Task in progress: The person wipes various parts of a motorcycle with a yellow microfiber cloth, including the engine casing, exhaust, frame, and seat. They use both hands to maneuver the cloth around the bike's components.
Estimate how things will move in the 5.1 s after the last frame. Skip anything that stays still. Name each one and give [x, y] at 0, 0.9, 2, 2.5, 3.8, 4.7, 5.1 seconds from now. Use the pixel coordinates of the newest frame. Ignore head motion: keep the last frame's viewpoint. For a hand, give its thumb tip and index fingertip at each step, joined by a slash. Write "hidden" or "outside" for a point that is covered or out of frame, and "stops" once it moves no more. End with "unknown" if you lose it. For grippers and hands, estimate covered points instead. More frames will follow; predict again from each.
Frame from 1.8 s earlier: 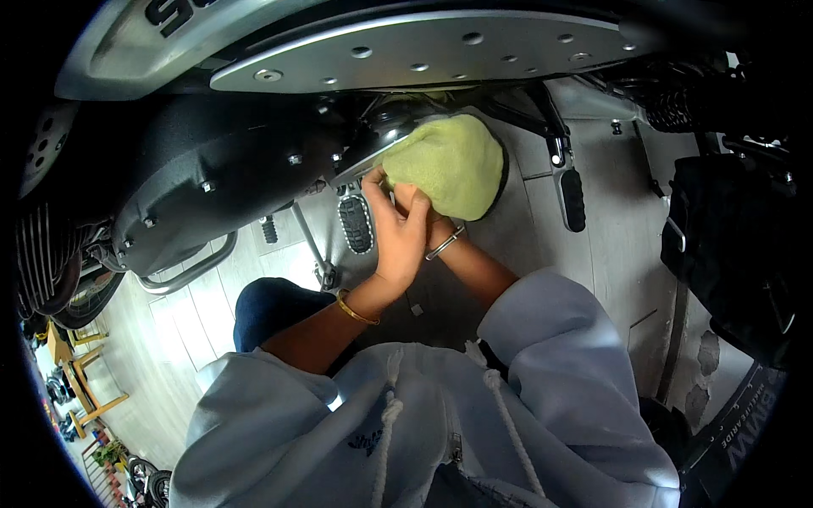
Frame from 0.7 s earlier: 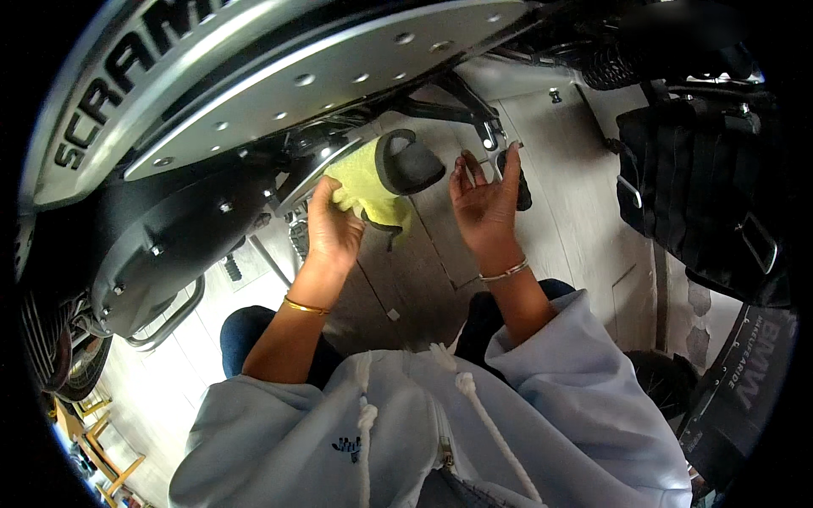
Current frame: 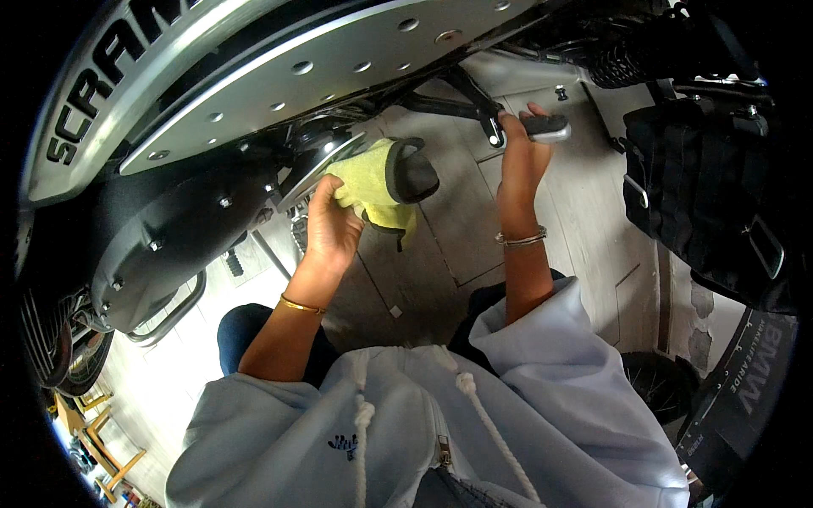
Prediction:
yellow microfiber cloth: [381, 182] [409, 202] [229, 207] [132, 258] [184, 276] [190, 269] [176, 259]
left hand: [337, 175]/[353, 166] [397, 190]/[369, 171] [135, 290]/[132, 251] [99, 280]/[87, 213] [163, 211]/[117, 183] [160, 197]/[119, 164] [163, 201]/[126, 161]
right hand: [505, 107]/[528, 102] [413, 203]/[412, 150] [374, 174]/[391, 141] [170, 284]/[110, 231] [178, 208]/[137, 163] [174, 195]/[140, 154] [166, 184]/[145, 138]

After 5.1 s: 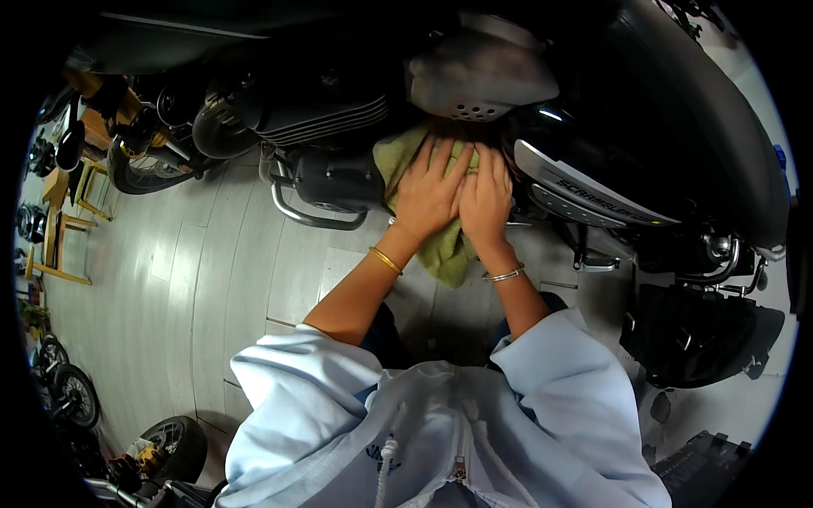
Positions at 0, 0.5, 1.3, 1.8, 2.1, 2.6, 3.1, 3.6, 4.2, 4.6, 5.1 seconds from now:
yellow microfiber cloth: [438, 203] [429, 202] [427, 192] [444, 196] [451, 195] [428, 203] [423, 202] [429, 186] [454, 193] [446, 184] [415, 180]
left hand: [466, 178]/[470, 145] [456, 179]/[462, 148] [426, 188]/[419, 159] [467, 217]/[470, 190] [475, 212]/[481, 182] [425, 175]/[423, 143] [388, 175]/[386, 150] [445, 187]/[433, 152] [474, 223]/[478, 202] [459, 213]/[469, 189] [422, 200]/[404, 167]
right hand: [469, 172]/[477, 144] [465, 166]/[470, 146] [436, 181]/[443, 144] [469, 207]/[486, 181] [464, 212]/[492, 177] [429, 186]/[444, 137] [392, 168]/[401, 140] [441, 186]/[453, 142] [459, 218]/[492, 193] [456, 214]/[483, 173] [427, 200]/[424, 155]

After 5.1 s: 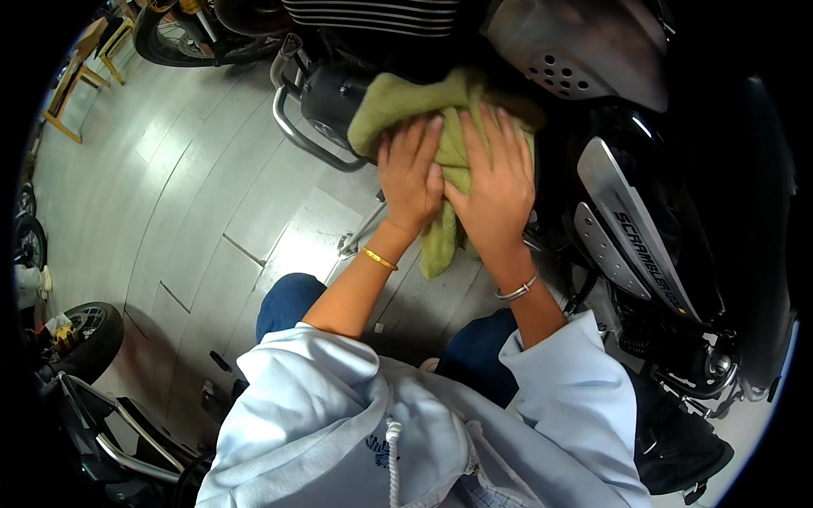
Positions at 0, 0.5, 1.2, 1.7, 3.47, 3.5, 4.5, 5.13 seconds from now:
yellow microfiber cloth: [442, 140] [395, 141] [369, 166] [379, 179] [342, 139] [341, 136] [356, 141] [435, 187]
left hand: [439, 166]/[435, 121] [381, 139]/[371, 105] [315, 117]/[308, 101] [300, 120]/[312, 100] [382, 154]/[356, 128] [373, 148]/[350, 124] [370, 150]/[402, 135] [467, 213]/[456, 176]
right hand: [446, 169]/[467, 113] [399, 137]/[394, 97] [324, 112]/[312, 88] [315, 112]/[315, 97] [357, 150]/[331, 113] [353, 144]/[326, 109] [354, 159]/[332, 135] [475, 216]/[447, 180]

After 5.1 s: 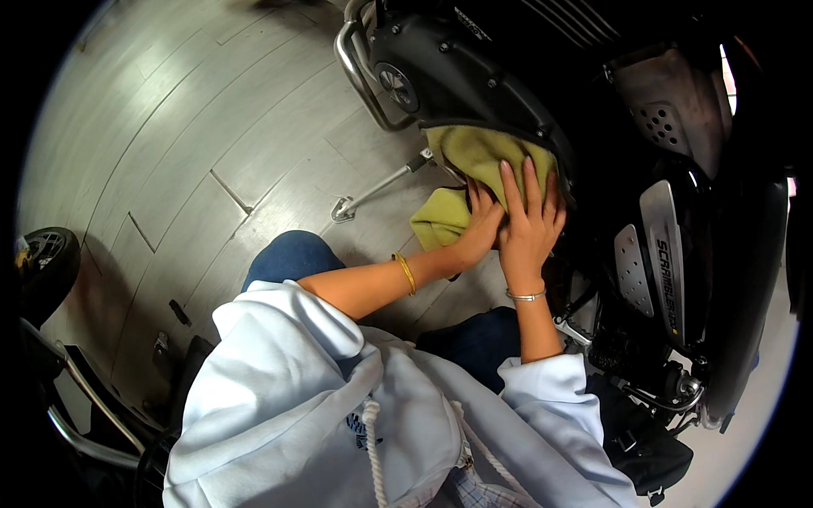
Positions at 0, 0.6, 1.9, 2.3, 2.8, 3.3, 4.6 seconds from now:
yellow microfiber cloth: [483, 171] [465, 224] [408, 172] [343, 121] [363, 107] [370, 81] [359, 58]
left hand: [506, 204]/[500, 167] [506, 233]/[509, 213] [399, 168]/[412, 170] [323, 102]/[332, 93] [358, 58]/[340, 50] [372, 72]/[360, 66] [363, 37]/[362, 36]
right hand: [514, 209]/[505, 168] [504, 242]/[515, 218] [402, 203]/[406, 162] [363, 196]/[378, 163] [417, 124]/[423, 101] [424, 130]/[407, 133] [390, 126]/[410, 127]

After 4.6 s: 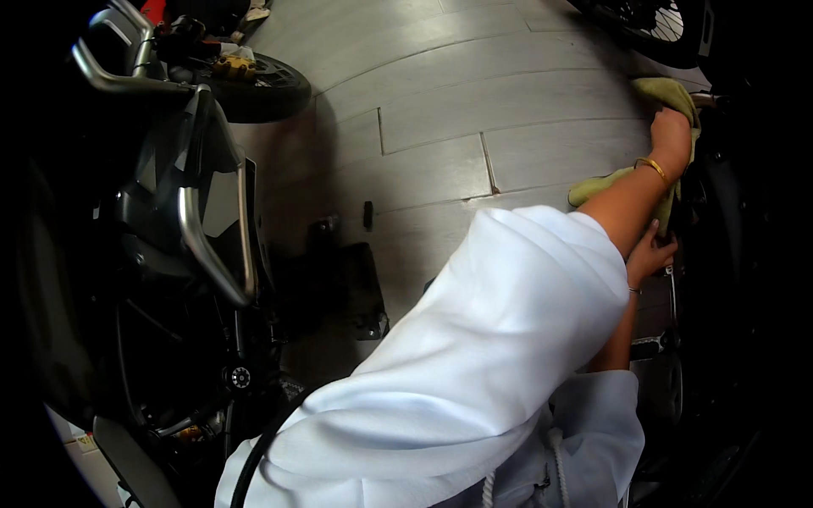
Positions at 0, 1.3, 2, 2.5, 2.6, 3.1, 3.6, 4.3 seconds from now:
yellow microfiber cloth: [661, 140] [654, 151] [645, 150] [640, 182] [640, 190] [641, 198] [642, 178] [657, 157]
left hand: [672, 124]/[670, 122] [673, 130]/[665, 119] [676, 173]/[664, 162] [667, 203]/[662, 198] [667, 215]/[660, 207] [664, 224]/[661, 216] [665, 203]/[660, 189] [689, 93]/[687, 82]
right hand: [653, 219]/[664, 231] [655, 215]/[656, 209] [654, 210]/[644, 205] [650, 223]/[646, 218] [655, 220]/[649, 214] [664, 209]/[654, 204] [649, 214]/[643, 208] [632, 205]/[624, 202]

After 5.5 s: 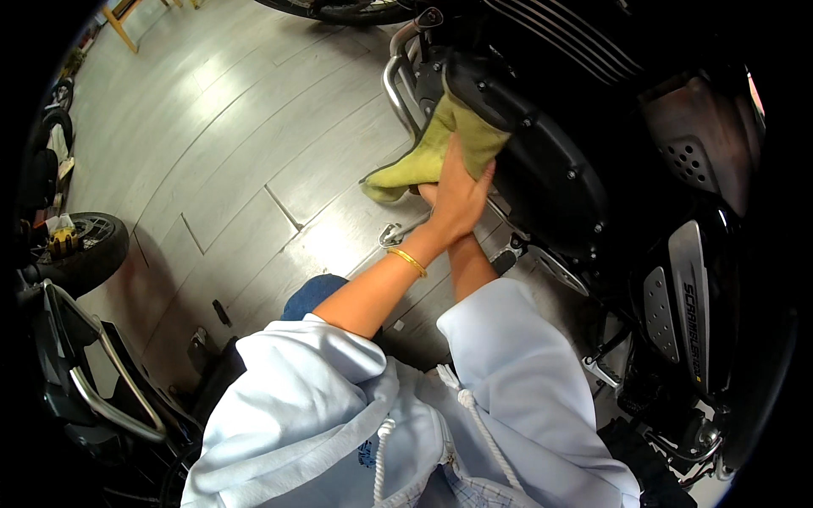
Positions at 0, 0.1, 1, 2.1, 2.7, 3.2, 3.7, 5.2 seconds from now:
yellow microfiber cloth: [445, 137] [451, 147] [442, 151] [406, 18] outside outside [590, 40] [595, 25]
left hand: [492, 161]/[475, 128] [501, 177]/[480, 134] [482, 164]/[460, 133] outside outside outside outside [551, 2]/outside
right hand: [435, 182]/[448, 163] [440, 190]/[454, 170] [429, 186]/[451, 165] [424, 76]/[449, 36] outside [394, 15]/outside unknown

